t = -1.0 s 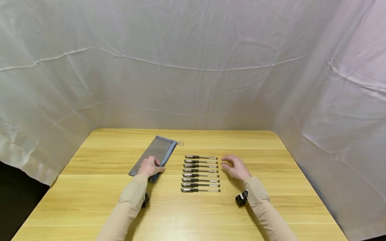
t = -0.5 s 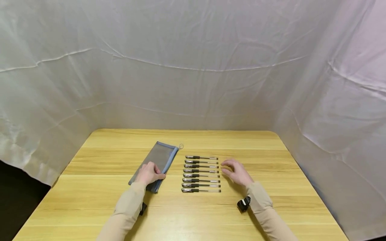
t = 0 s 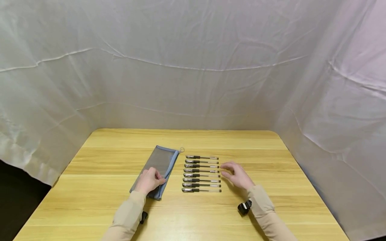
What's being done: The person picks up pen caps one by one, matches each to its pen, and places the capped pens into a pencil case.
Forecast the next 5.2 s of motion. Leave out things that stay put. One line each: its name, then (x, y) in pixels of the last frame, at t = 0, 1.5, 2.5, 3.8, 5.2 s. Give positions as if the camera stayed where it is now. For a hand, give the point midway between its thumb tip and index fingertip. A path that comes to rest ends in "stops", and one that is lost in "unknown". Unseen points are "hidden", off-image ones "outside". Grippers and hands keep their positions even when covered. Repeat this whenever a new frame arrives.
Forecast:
black capped gel pen: (201, 190) (201, 190) (201, 190) (201, 181) (200, 172)
right hand: (222, 170) (215, 192) (216, 192) (217, 191) (204, 181)

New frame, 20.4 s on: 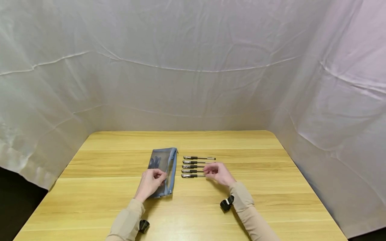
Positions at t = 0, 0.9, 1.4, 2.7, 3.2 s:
black capped gel pen: (199, 176) (199, 176) (199, 176) (200, 172) (201, 167)

